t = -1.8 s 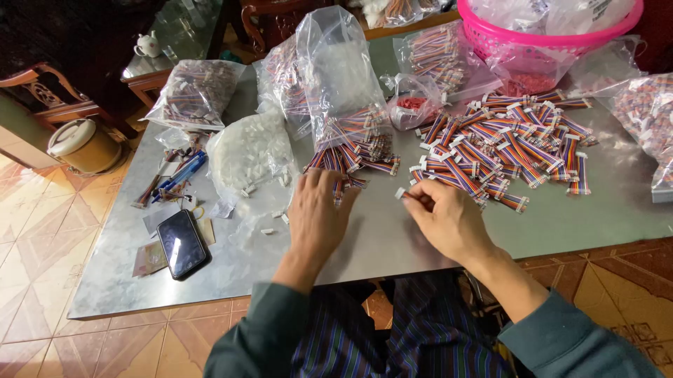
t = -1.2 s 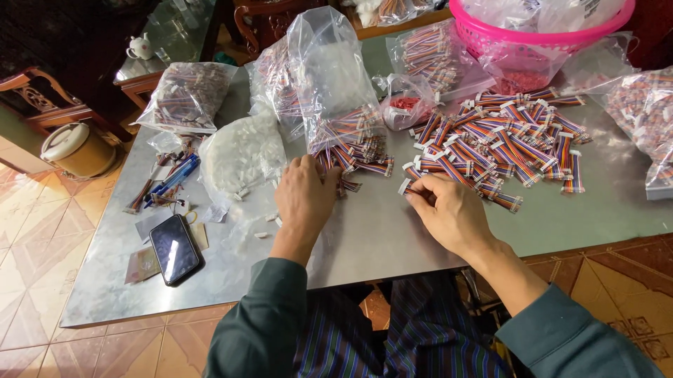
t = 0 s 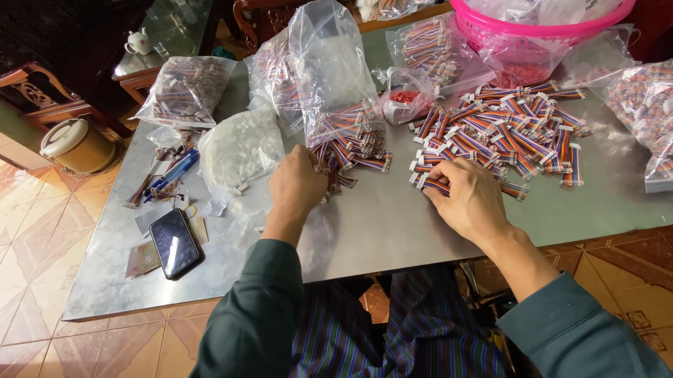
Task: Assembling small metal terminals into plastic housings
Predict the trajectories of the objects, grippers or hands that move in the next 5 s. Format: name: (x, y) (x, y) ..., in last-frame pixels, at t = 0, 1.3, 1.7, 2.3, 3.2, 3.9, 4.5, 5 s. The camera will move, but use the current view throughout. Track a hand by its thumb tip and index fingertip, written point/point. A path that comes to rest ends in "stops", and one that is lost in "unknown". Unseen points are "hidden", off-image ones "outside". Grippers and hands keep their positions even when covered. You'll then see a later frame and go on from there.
multicolored ribbon cable with metal terminals: (319, 168) (372, 223) (370, 225) (369, 225) (373, 236) (372, 254) (375, 260) (379, 261)
left hand: (321, 173)/(313, 168) (370, 244)/(375, 250) (367, 248)/(373, 257) (367, 248)/(374, 257) (371, 259)/(377, 269) (365, 234)/(366, 238) stops
right hand: (430, 189)/(432, 179) (359, 231)/(369, 229) (366, 235)/(372, 235) (362, 237)/(367, 242) (366, 230)/(370, 232) (364, 245)/(372, 258) stops

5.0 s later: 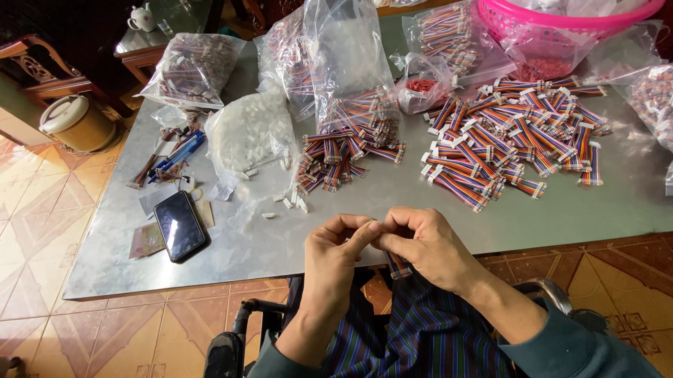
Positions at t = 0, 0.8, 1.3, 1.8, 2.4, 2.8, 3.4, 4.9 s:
multicolored ribbon cable with metal terminals: (391, 252) (371, 239) (392, 218) (397, 217) (399, 222) (400, 223) (392, 227) (394, 228)
small white plastic housing: hidden hidden hidden (360, 214) (370, 216) (371, 219) stops
left hand: (379, 224)/(375, 226) (362, 234)/(361, 229) (293, 217)/(285, 217) (362, 216)/(360, 209) (366, 212)/(370, 209) (367, 213)/(370, 212) (371, 223)/(371, 216) (373, 229)/(372, 216)
right hand: (374, 236)/(387, 250) (365, 234)/(363, 246) (380, 216)/(382, 225) (386, 213)/(386, 223) (383, 218)/(384, 224) (384, 219)/(384, 227) (383, 229)/(388, 242) (388, 229)/(392, 239)

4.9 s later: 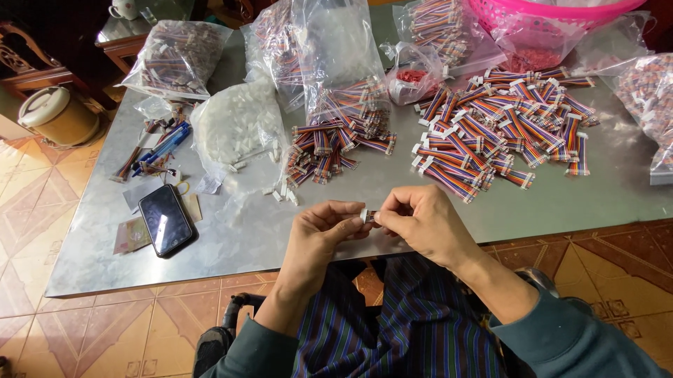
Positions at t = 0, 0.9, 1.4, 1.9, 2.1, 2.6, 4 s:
small white plastic housing: (364, 215) (362, 212) (361, 211) (359, 211) (361, 211) (361, 212) (350, 209)
right hand: (378, 221)/(382, 231) (374, 212)/(371, 222) (368, 218)/(375, 225) (363, 220)/(370, 222) (369, 214)/(370, 221) (370, 214)/(370, 221) (368, 209)/(366, 217)

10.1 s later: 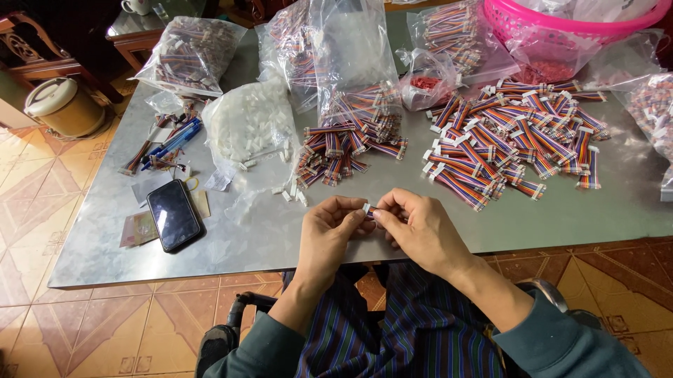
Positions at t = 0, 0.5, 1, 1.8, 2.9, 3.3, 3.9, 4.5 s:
multicolored ribbon cable with metal terminals: (383, 216) (382, 217) (379, 217) (376, 214) (425, 218) (420, 217) (402, 219) (406, 232)
small white plastic housing: (367, 209) (367, 209) hidden hidden (409, 192) (405, 194) (387, 207) (386, 207)
left hand: (363, 213)/(365, 204) (364, 213)/(367, 205) (363, 204)/(369, 212) (359, 202)/(368, 214) (397, 156)/(408, 139) (368, 182)/(377, 178) (386, 218)/(374, 187) (383, 226)/(351, 190)
right hand: (376, 214)/(376, 219) (375, 213)/(373, 220) (371, 211)/(369, 222) (365, 215)/(362, 224) (412, 200)/(413, 212) (409, 203)/(409, 214) (391, 216)/(396, 221) (391, 217)/(394, 222)

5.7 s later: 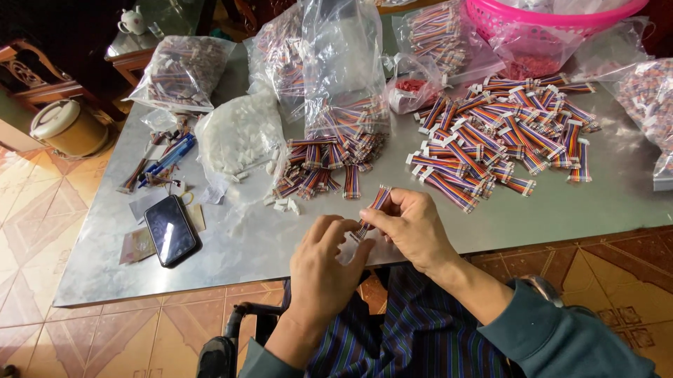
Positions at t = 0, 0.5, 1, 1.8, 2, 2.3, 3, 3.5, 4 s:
multicolored ribbon cable with metal terminals: (371, 213) (367, 220) (372, 246) (358, 238) (380, 213) (375, 217) (381, 220) (383, 222) (379, 228)
small white plastic housing: hidden hidden hidden hidden hidden (278, 213) (350, 213) (354, 215) (357, 222)
left hand: (369, 241)/(361, 230) (366, 240)/(370, 244) (364, 233)/(354, 224) (355, 220)/(354, 228) (301, 219)/(289, 203) (295, 210)/(297, 199) (345, 212)/(350, 204) (347, 212)/(354, 206) (351, 220)/(355, 212)
right hand: (362, 211)/(375, 222) (359, 234)/(359, 231) (356, 232)/(365, 237) (345, 233)/(344, 243) (370, 212)/(369, 218) (363, 217)/(366, 223) (365, 217)/(365, 223) (367, 218)/(368, 224) (366, 227)/(373, 240)

